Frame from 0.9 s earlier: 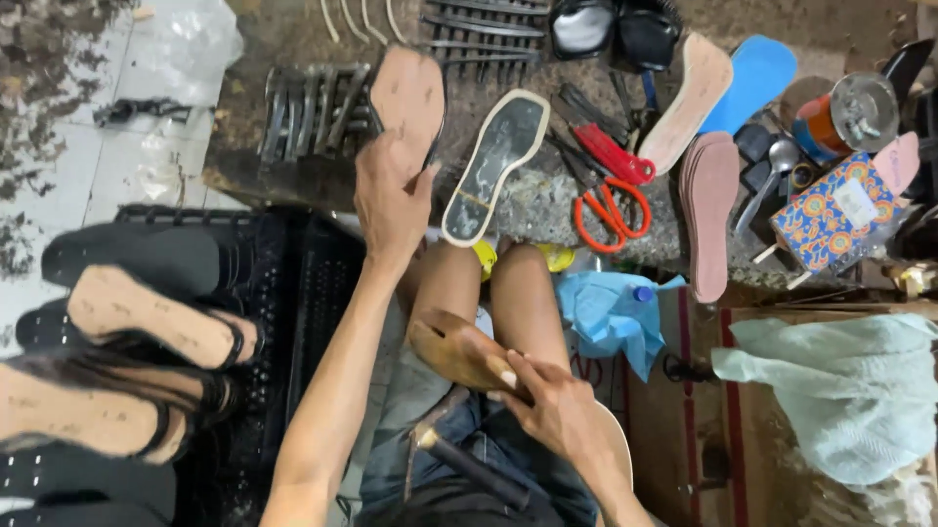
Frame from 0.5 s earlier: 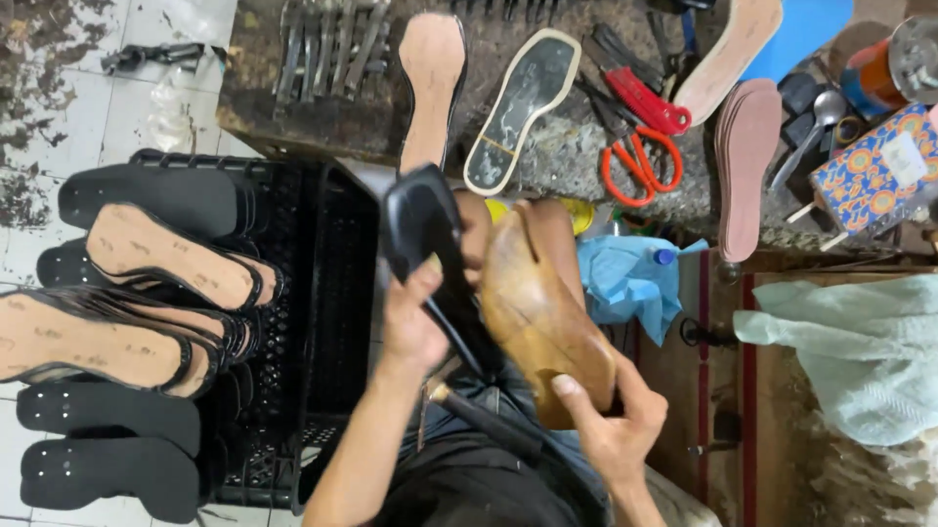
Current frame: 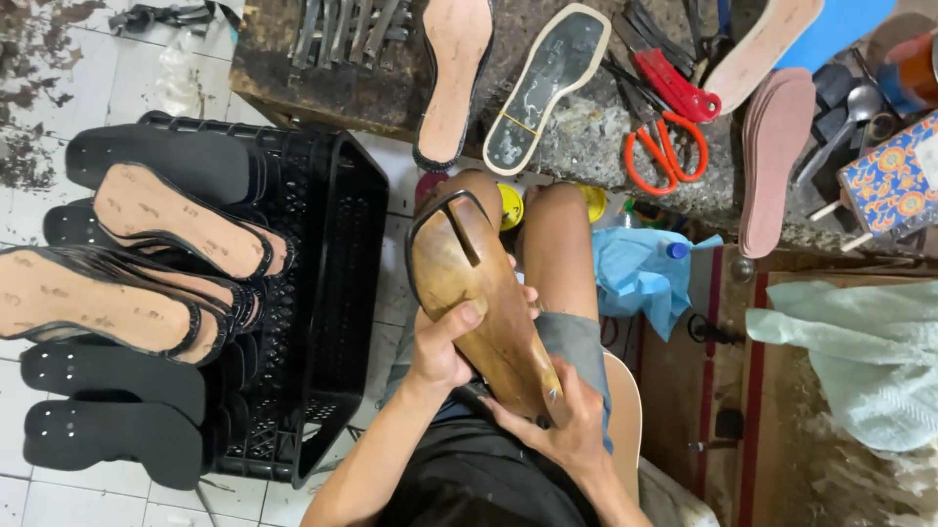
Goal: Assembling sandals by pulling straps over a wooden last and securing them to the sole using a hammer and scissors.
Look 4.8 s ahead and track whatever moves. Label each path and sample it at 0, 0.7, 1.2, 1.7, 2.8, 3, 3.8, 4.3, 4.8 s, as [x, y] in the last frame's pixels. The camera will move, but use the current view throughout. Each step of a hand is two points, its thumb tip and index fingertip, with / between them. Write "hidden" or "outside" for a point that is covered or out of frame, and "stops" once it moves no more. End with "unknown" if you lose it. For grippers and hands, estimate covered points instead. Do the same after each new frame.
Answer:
wooden shoe last: [484, 310] [447, 274] [461, 278] [525, 430] [493, 346] [491, 315] [490, 308] [497, 313] [501, 340]
black sandal sole with tan underside: [457, 310] [444, 296] [486, 314] [524, 330] [480, 281] [478, 259] [479, 256] [529, 257] [536, 273]
thin black strap: hidden hidden hidden hidden hidden outside outside [505, 63] [487, 223]
left hand: [478, 308]/[513, 263] [409, 240]/[462, 223] [434, 217]/[457, 223] [529, 419]/[559, 394] [505, 317]/[478, 309] [506, 289]/[484, 284] [504, 279]/[489, 275] [502, 280]/[486, 240] [507, 298]/[498, 266]
right hand: [489, 404]/[540, 362] [510, 425]/[536, 425] [519, 374]/[520, 362] [567, 349]/[566, 314] [577, 15]/[572, 6] outside outside [597, 66]/[586, 68] [649, 165]/[642, 169]

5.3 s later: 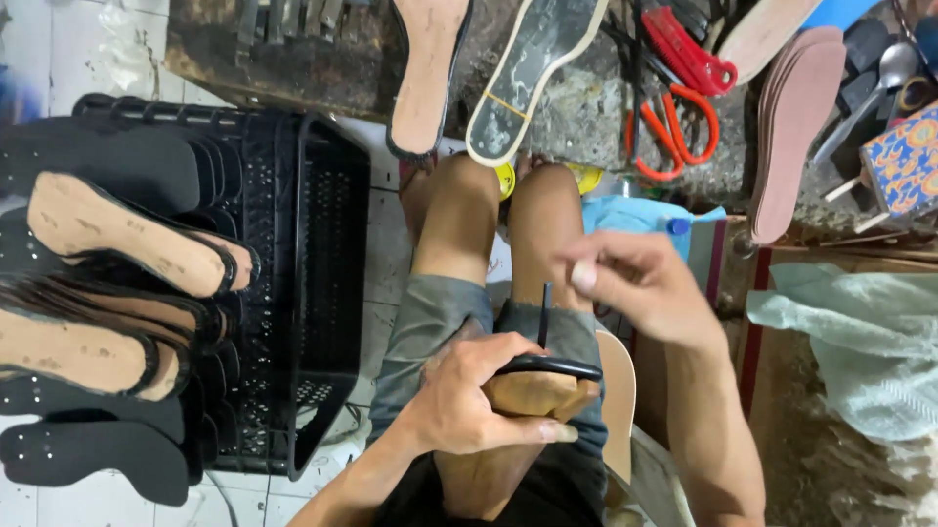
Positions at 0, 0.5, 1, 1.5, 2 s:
wooden shoe last: [501, 446] [508, 476] [504, 454] [511, 479] [532, 480]
black sandal sole with tan underside: [539, 367] [543, 392] [485, 341] [495, 374] [525, 382]
thin black strap: [544, 315] [594, 353] [555, 429] [581, 447] [560, 460]
left hand: [560, 434]/[548, 364] [562, 466]/[559, 387] [543, 399]/[502, 343] [517, 423]/[509, 381] [532, 463]/[518, 391]
right hand: [577, 261]/[560, 260] [597, 339]/[602, 346] [549, 433]/[539, 412] [592, 467]/[582, 457] [594, 478]/[592, 469]

